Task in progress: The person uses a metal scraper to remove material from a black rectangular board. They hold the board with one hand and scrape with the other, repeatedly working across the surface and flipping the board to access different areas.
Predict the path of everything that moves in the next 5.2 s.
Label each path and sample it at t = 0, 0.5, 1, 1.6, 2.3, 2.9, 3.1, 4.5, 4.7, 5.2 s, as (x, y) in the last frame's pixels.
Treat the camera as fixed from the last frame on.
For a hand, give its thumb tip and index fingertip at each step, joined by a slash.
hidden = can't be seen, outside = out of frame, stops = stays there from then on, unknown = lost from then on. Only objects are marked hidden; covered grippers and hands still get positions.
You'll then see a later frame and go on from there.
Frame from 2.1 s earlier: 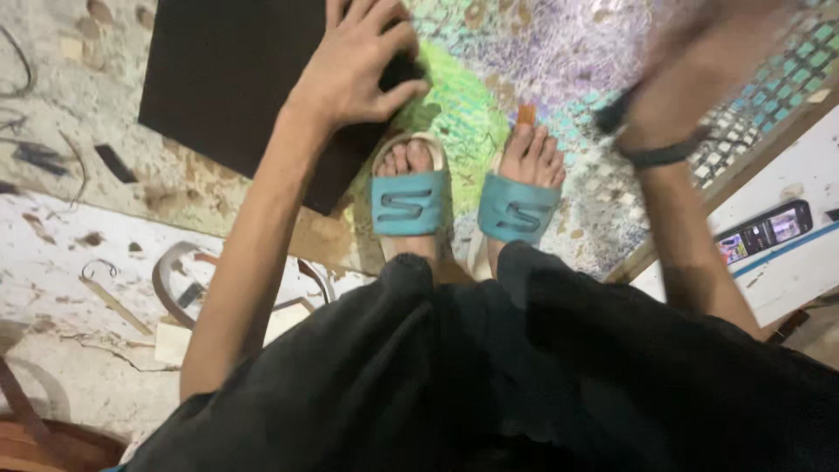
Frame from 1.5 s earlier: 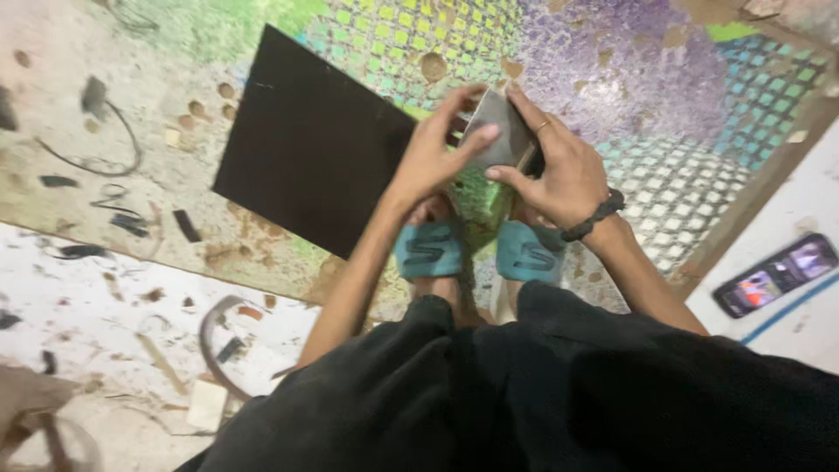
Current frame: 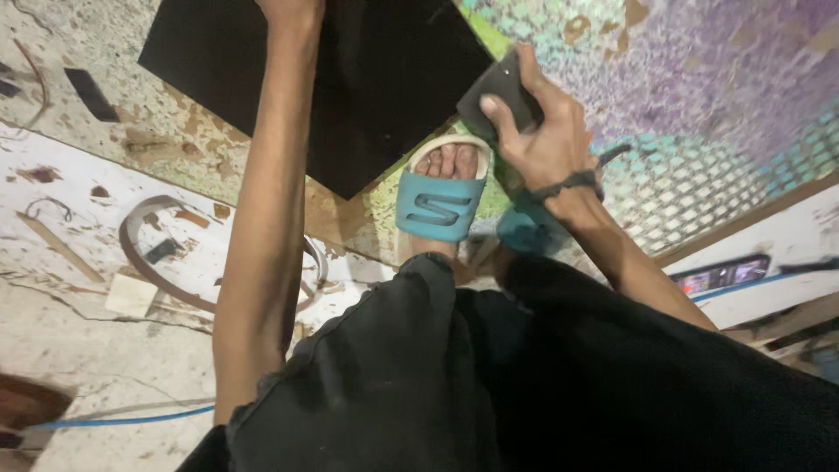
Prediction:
large black square board: hidden hidden (311, 35) (264, 22) hidden hidden hidden hidden hidden hidden
metal scraper with black handle: (505, 108) (573, 32) outside (612, 80) (607, 73) (581, 86) (560, 90) hidden outside (827, 111)

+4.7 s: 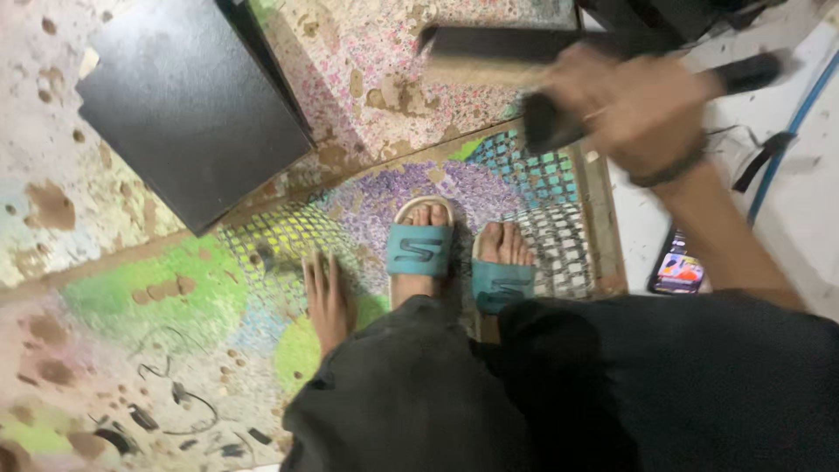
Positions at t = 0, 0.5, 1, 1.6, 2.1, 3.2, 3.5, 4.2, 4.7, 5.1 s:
metal scraper with black handle: (557, 121) (514, 164) (567, 189) (551, 189) (557, 192) (537, 170) (540, 170) (518, 200) stops
narrow black rectangular board: (537, 55) (437, 141) (435, 159) (424, 188) (405, 202) (401, 193) (408, 189) (417, 183) stops
left hand: (342, 285)/(332, 258) (369, 255)/(352, 237) (506, 172)/(527, 136) (502, 198)/(509, 184) (515, 153)/(505, 152) (474, 162)/(492, 140) (505, 159)/(509, 144) (472, 166)/(468, 160) (473, 177)/(469, 168) (482, 171)/(472, 154)
right hand: (588, 91)/(576, 68) (481, 167)/(507, 144) (595, 162)/(554, 188) (574, 174)/(545, 190) (581, 175)/(546, 197) (548, 170)/(528, 177) (553, 172)/(529, 196) (532, 169)/(504, 217) (512, 165)/(507, 207) (515, 163)/(509, 200)

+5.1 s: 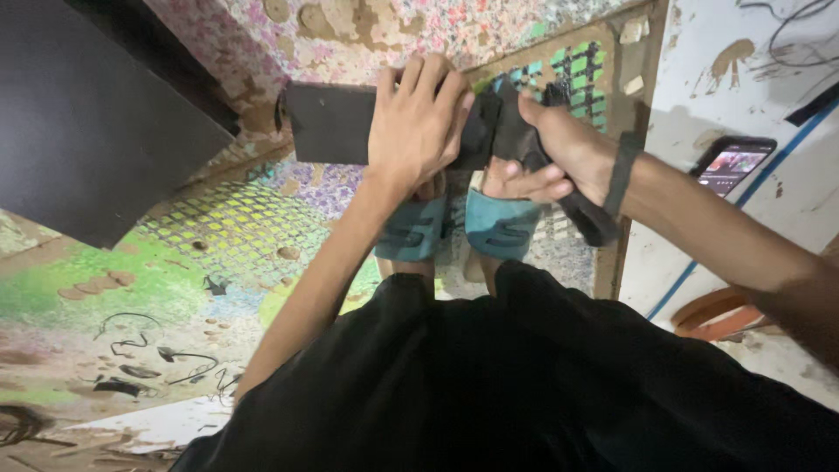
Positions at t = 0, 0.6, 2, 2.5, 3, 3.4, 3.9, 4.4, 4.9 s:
metal scraper with black handle: (531, 144) (596, 122) (518, 111) (470, 27) outside (630, 36) (568, 142) (551, 119) (554, 70)
narrow black rectangular board: (389, 127) (382, 107) hidden hidden hidden outside (401, 87) (405, 101) (403, 106)
left hand: (474, 102)/(460, 75) (497, 86)/(487, 55) unknown
right hand: (522, 92)/(513, 152) (554, 129)/(656, 64) (501, 118)/(550, 60) (451, 41)/outside (454, 5)/outside (574, 53)/outside (622, 88)/(549, 137) (555, 60)/(536, 118) (513, 22)/(512, 69)

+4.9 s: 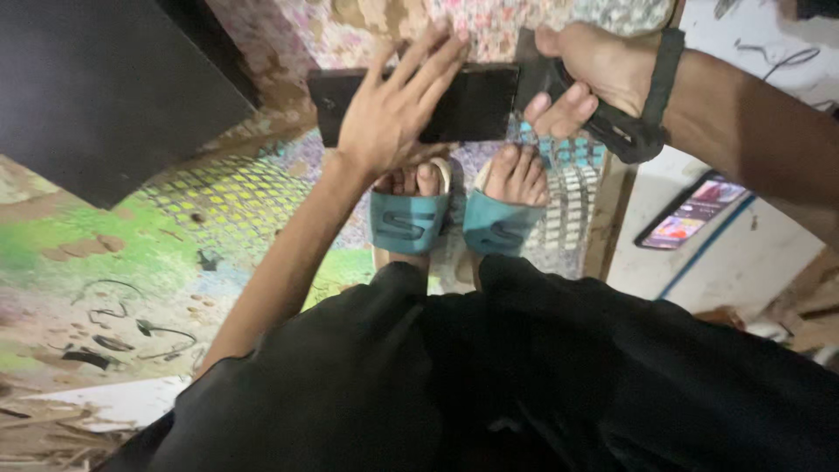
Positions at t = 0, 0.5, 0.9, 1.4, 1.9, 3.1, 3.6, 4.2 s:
metal scraper with black handle: (561, 89) (615, 157) (687, 190) (743, 142) (548, 179) (490, 171) (491, 172) (500, 190)
narrow black rectangular board: (414, 106) (438, 113) (504, 145) (424, 155) (369, 138) (369, 153) (368, 149) (369, 146)
left hand: (432, 138)/(455, 50) (463, 140)/(456, 67) (515, 175)/(491, 96) (450, 189)/(375, 116) (398, 145)/(402, 110) (393, 159)/(400, 122) (390, 154)/(401, 119) (393, 151)/(404, 122)
right hand: (528, 40)/(523, 84) (654, 116)/(602, 150) (745, 176)/(689, 208) (767, 121)/(701, 112) (582, 145)/(531, 199) (483, 169)/(478, 205) (479, 144)/(473, 177) (491, 149)/(488, 188)

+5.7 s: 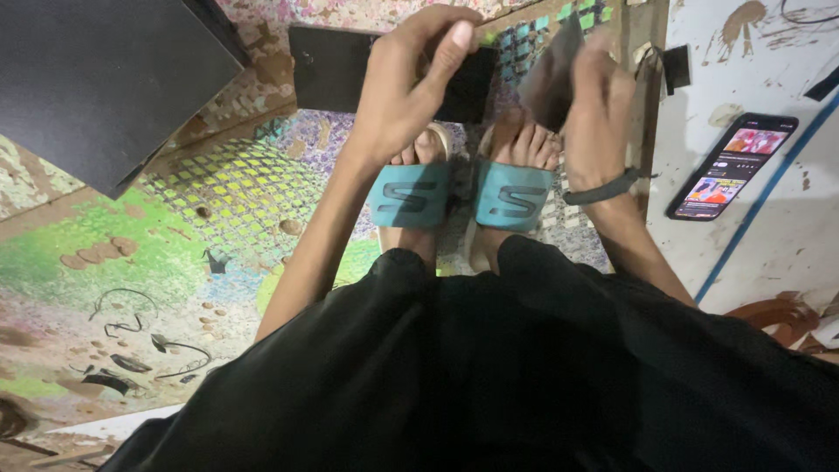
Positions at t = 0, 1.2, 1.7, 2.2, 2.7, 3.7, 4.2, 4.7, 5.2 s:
metal scraper with black handle: (557, 85) (522, 87) (526, 90) hidden hidden (566, 58) outside outside outside
narrow black rectangular board: (391, 75) (403, 80) (405, 84) (381, 91) (413, 72) (359, 15) (19, 30) (79, 97) (79, 97)
left hand: (471, 37)/(477, 23) (312, 31)/(280, 10) (301, 63)/(294, 45) (309, 65)/(310, 65) (400, 74)/(384, 21) (330, 51)/(310, 22) outside (96, 104)/(43, 106) (186, 75)/(145, 69)
right hand: (586, 49)/(569, 93) (499, 96)/(528, 25) (507, 101)/(528, 31) unknown

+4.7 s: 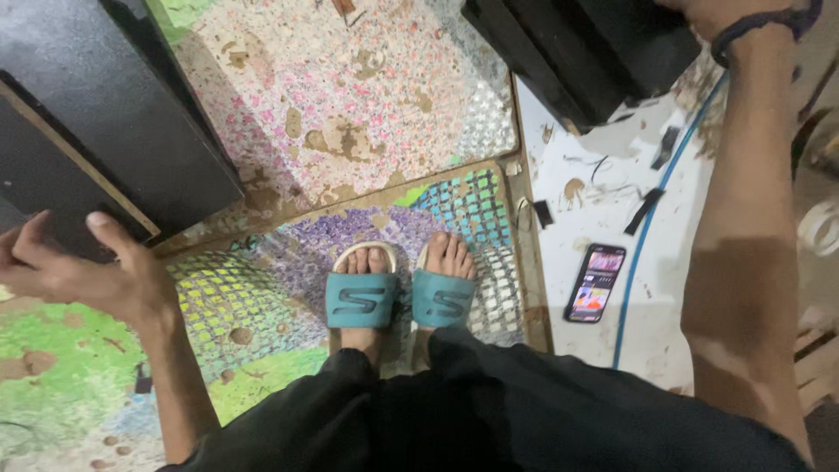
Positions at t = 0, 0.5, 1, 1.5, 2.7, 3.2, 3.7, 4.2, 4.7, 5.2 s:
metal scraper with black handle: (621, 73) (637, 57) (477, 196) (481, 221) (482, 190) (490, 186) (513, 227) (515, 215) stops
narrow black rectangular board: (629, 39) (572, 56) (382, 216) (374, 219) (385, 234) (374, 221) (371, 217) (361, 228) (353, 245) (334, 260)
left hand: (103, 228)/(54, 228) (198, 211)/(165, 206) (327, 216)/(307, 189) (312, 210)/(290, 191) (304, 206)/(294, 202) (302, 195)/(291, 191) (312, 196)/(302, 185) (410, 236)/(402, 193) (403, 243)/(393, 219) (373, 262)/(402, 240)
right hand: outside (574, 108)/(621, 47) (448, 210)/(459, 168) (498, 196)/(467, 223) (465, 159)/(462, 189) (479, 160)/(469, 185) (520, 202)/(492, 216) (441, 213)/(458, 185) (448, 215)/(435, 218) (562, 198)/(561, 191)

